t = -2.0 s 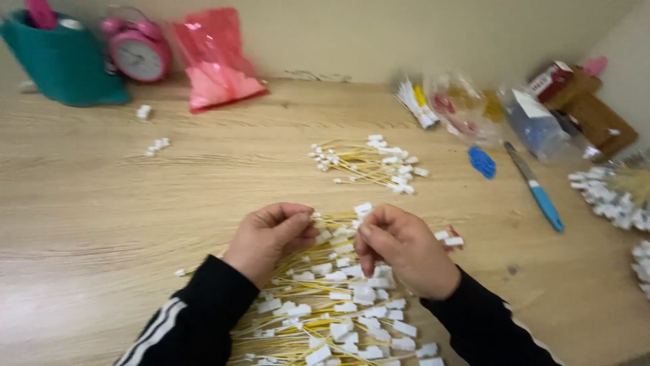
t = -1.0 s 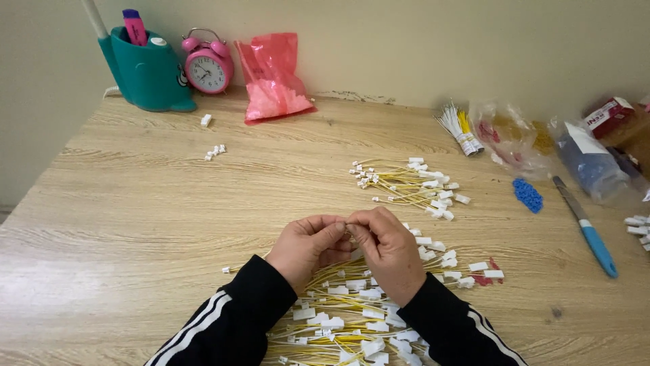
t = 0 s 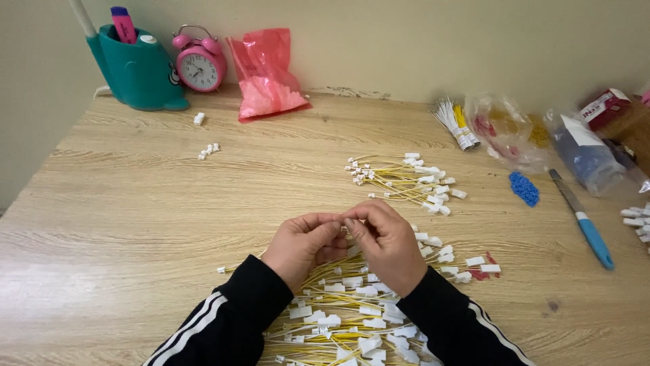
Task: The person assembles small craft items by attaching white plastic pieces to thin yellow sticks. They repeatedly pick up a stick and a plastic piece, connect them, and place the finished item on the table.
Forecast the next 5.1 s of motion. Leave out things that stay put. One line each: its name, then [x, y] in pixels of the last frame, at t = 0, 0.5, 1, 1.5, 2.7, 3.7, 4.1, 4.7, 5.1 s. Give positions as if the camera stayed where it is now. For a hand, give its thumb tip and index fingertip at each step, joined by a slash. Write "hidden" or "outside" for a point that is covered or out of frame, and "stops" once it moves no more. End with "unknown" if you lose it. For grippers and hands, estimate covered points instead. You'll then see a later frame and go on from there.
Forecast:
left hand: [340, 225]/[345, 220] [339, 224]/[343, 223] [339, 223]/[340, 217] [339, 226]/[335, 210] stops

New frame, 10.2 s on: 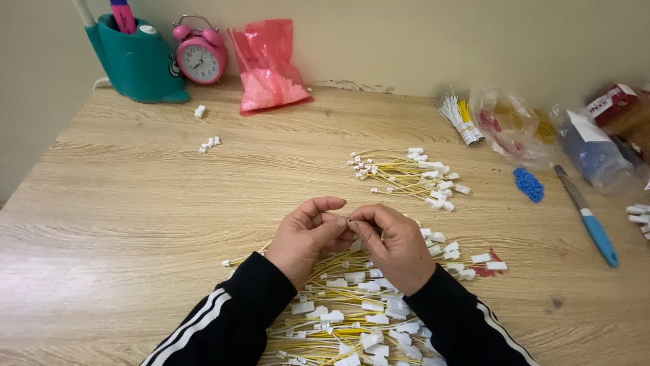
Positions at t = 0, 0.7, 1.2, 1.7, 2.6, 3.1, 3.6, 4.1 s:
yellow wire with white connectors: [350, 223] [352, 222] [354, 223] [353, 221] [352, 225] [354, 222] [355, 221] [379, 162]
left hand: [346, 221]/[343, 206] [344, 219]/[341, 204] [345, 221]/[342, 204] [344, 220]/[341, 203] [347, 223]/[346, 205] [345, 223]/[343, 203] [347, 220]/[344, 193] [328, 210]/[330, 187]
right hand: [354, 219]/[349, 220] [354, 222]/[348, 214] [354, 223]/[348, 217] [356, 220]/[350, 216] [357, 222]/[346, 218] [359, 225]/[352, 216] [361, 218]/[349, 214] [388, 169]/[382, 163]

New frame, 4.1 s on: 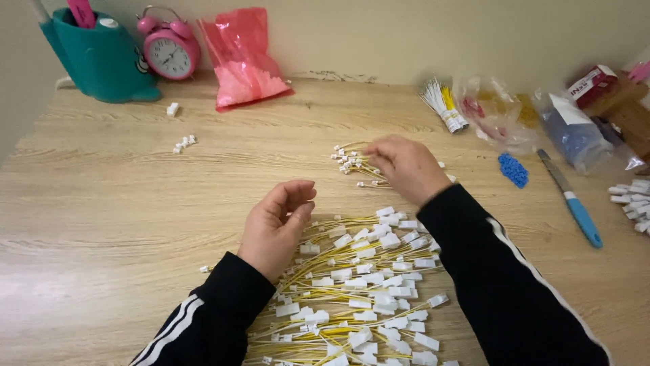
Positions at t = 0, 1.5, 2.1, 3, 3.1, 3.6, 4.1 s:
yellow wire with white connectors: hidden [372, 200] [367, 203] [363, 198] [363, 198] [343, 213] [341, 213]
left hand: [309, 207]/[311, 183] [307, 195]/[315, 185] [318, 215]/[332, 203] [312, 201]/[320, 199] [313, 203]/[321, 202] [307, 211]/[306, 202] [303, 211]/[305, 202]
right hand: [370, 162]/[364, 156] [407, 202]/[407, 178] [405, 209]/[413, 191] [414, 202]/[414, 181] [415, 199]/[414, 180] [452, 214]/[443, 209] [505, 278]/[494, 269]

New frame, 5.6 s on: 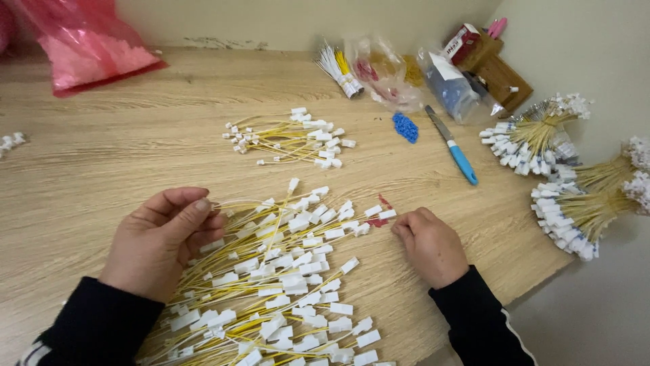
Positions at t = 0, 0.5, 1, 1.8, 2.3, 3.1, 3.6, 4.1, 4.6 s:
yellow wire with white connectors: [244, 202] [249, 202] [226, 204] [222, 210] [223, 210] [215, 203] [213, 202] stops
left hand: [205, 208]/[203, 197] [215, 204]/[219, 193] [219, 198]/[223, 194] [215, 200]/[218, 200] [215, 202]/[218, 201] [206, 195]/[205, 188] [209, 194]/[209, 186] [203, 195]/[205, 184] [205, 195]/[204, 180]
right hand: [397, 228]/[400, 232] [273, 195]/[273, 202] [219, 184]/[217, 195] [214, 192]/[209, 194] [214, 193]/[210, 193] [210, 202]/[207, 200] [209, 200]/[200, 198] stops

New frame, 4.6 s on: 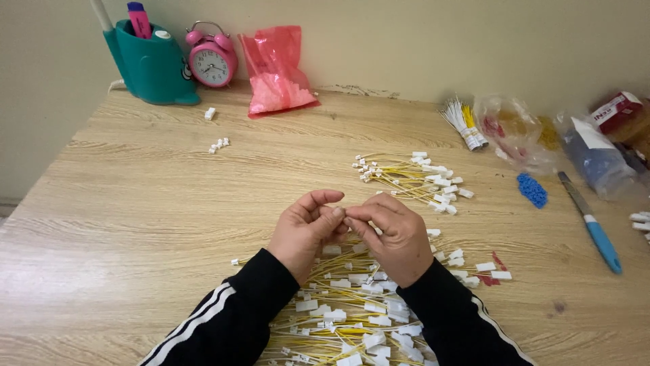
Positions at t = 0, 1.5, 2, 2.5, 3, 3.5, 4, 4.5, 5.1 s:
yellow wire with white connectors: [346, 216] [362, 194] hidden hidden hidden hidden hidden hidden hidden
yellow wire with white connectors: hidden [385, 250] [385, 250] [389, 221] [387, 218] [396, 213] [389, 226] [384, 227] [381, 228]
left hand: [341, 210]/[340, 198] [335, 203]/[333, 186] [339, 211]/[336, 190] [334, 205]/[342, 198] [338, 209]/[350, 209] [349, 219]/[350, 213] [335, 222]/[336, 212] stops
right hand: [348, 215]/[343, 212] [371, 193]/[366, 192] [404, 203]/[390, 202] [419, 210]/[412, 208] [433, 222]/[428, 219] [441, 217]/[429, 213] [486, 231]/[473, 223] [510, 294]/[488, 280] [509, 300]/[492, 288]

